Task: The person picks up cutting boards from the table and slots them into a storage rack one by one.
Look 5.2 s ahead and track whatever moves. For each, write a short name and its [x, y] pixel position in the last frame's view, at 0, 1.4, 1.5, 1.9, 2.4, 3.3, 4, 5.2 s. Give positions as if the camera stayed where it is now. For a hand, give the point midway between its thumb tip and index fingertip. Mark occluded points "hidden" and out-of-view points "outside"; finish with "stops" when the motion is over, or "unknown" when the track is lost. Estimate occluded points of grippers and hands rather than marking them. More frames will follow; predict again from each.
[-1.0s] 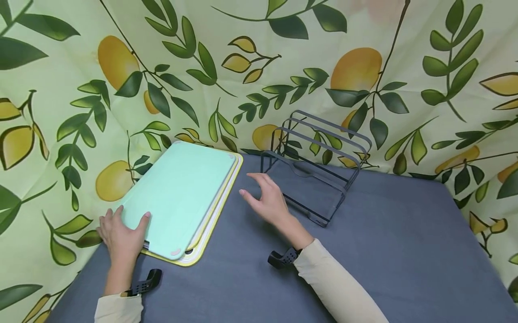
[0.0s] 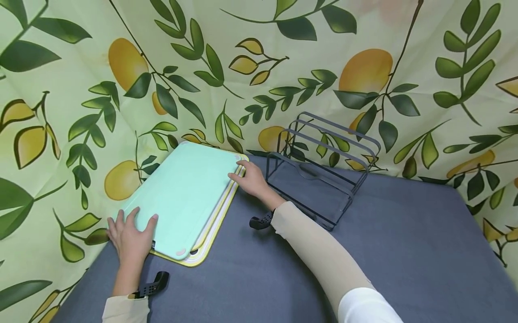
mint green cutting board: [184, 196] [180, 198] [179, 197] [178, 197] [175, 195] [178, 197] [178, 199] [170, 196]
left hand: [144, 216] [138, 219] [138, 218] [139, 218] [131, 215] [125, 219] [121, 224] [111, 218]

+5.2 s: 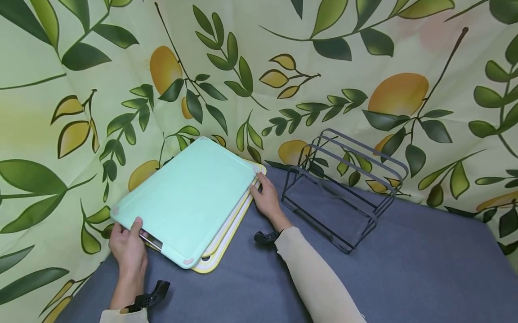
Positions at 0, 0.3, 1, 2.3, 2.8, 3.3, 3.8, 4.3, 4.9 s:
right hand: [255, 179] [255, 179] [256, 178] [246, 161] [245, 162] [246, 164] [251, 170] [253, 175] [255, 180]

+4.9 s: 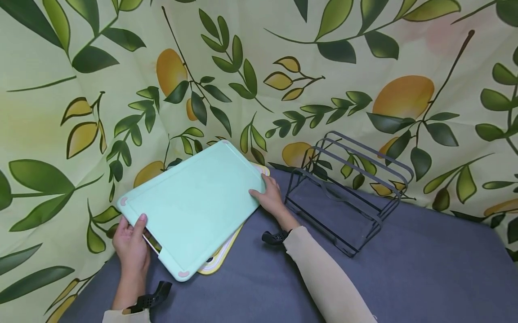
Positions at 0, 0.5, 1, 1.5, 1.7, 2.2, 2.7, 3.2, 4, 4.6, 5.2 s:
mint green cutting board: [196, 207] [196, 212] [199, 214] [203, 216] [204, 216] [204, 215] [206, 215] [206, 214] [208, 213] [216, 212] [221, 211]
left hand: [138, 210] [138, 211] [142, 212] [146, 213] [148, 213] [155, 213] [157, 213] [154, 211] [154, 210] [165, 211] [169, 204]
right hand: [259, 182] [259, 186] [261, 190] [265, 193] [266, 194] [267, 193] [271, 194] [273, 193] [276, 192] [284, 195] [290, 197]

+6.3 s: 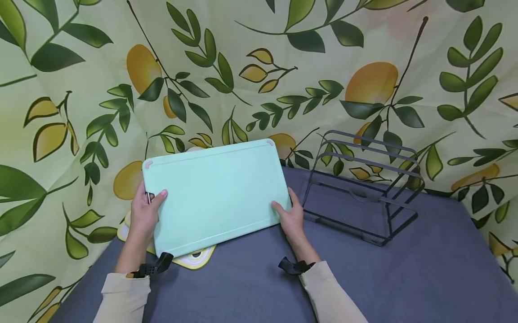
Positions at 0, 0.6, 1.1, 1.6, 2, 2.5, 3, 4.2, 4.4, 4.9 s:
mint green cutting board: [216, 196] [225, 191] [236, 188] [246, 186] [248, 185] [244, 182] [248, 178] [270, 176] [278, 176] [298, 173]
left hand: [158, 182] [172, 178] [185, 173] [193, 170] [197, 172] [189, 169] [188, 166] [204, 160] [212, 161] [231, 147]

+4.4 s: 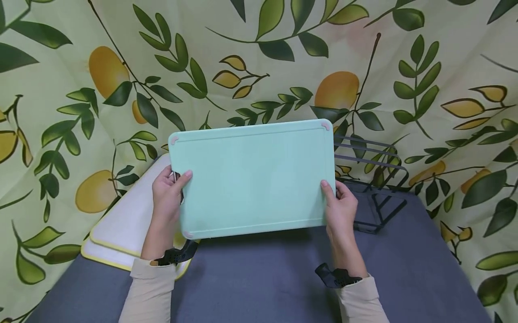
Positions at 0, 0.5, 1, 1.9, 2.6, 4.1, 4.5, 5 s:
mint green cutting board: [255, 179] [274, 175] [296, 168] [333, 142] [363, 120] [391, 87] [395, 93] [386, 103]
left hand: [187, 167] [207, 151] [226, 140] [258, 114] [288, 92] [311, 61] [318, 67] [315, 79]
right hand: [329, 180] [350, 186] [378, 188] [421, 165] [452, 144] [471, 108] [475, 115] [466, 123]

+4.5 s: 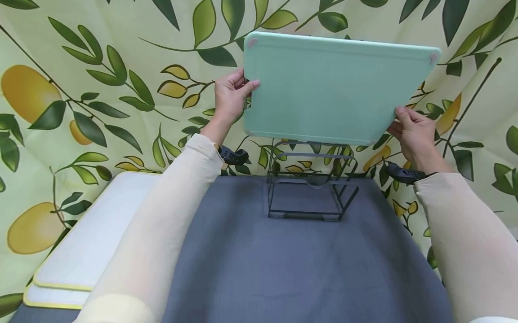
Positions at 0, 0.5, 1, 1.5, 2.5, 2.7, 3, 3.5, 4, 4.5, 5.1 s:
mint green cutting board: [331, 91] [326, 100] [322, 112] [321, 122] [314, 138] [313, 140] [313, 144] [311, 148] stops
left hand: [259, 71] [258, 82] [259, 95] [261, 105] [259, 122] [259, 124] [258, 128] [257, 133] [253, 136] [209, 166] [156, 203]
right hand: [400, 105] [394, 113] [388, 121] [383, 128] [371, 142] [371, 142] [370, 148] [368, 153] [373, 142] [370, 126] [288, 152]

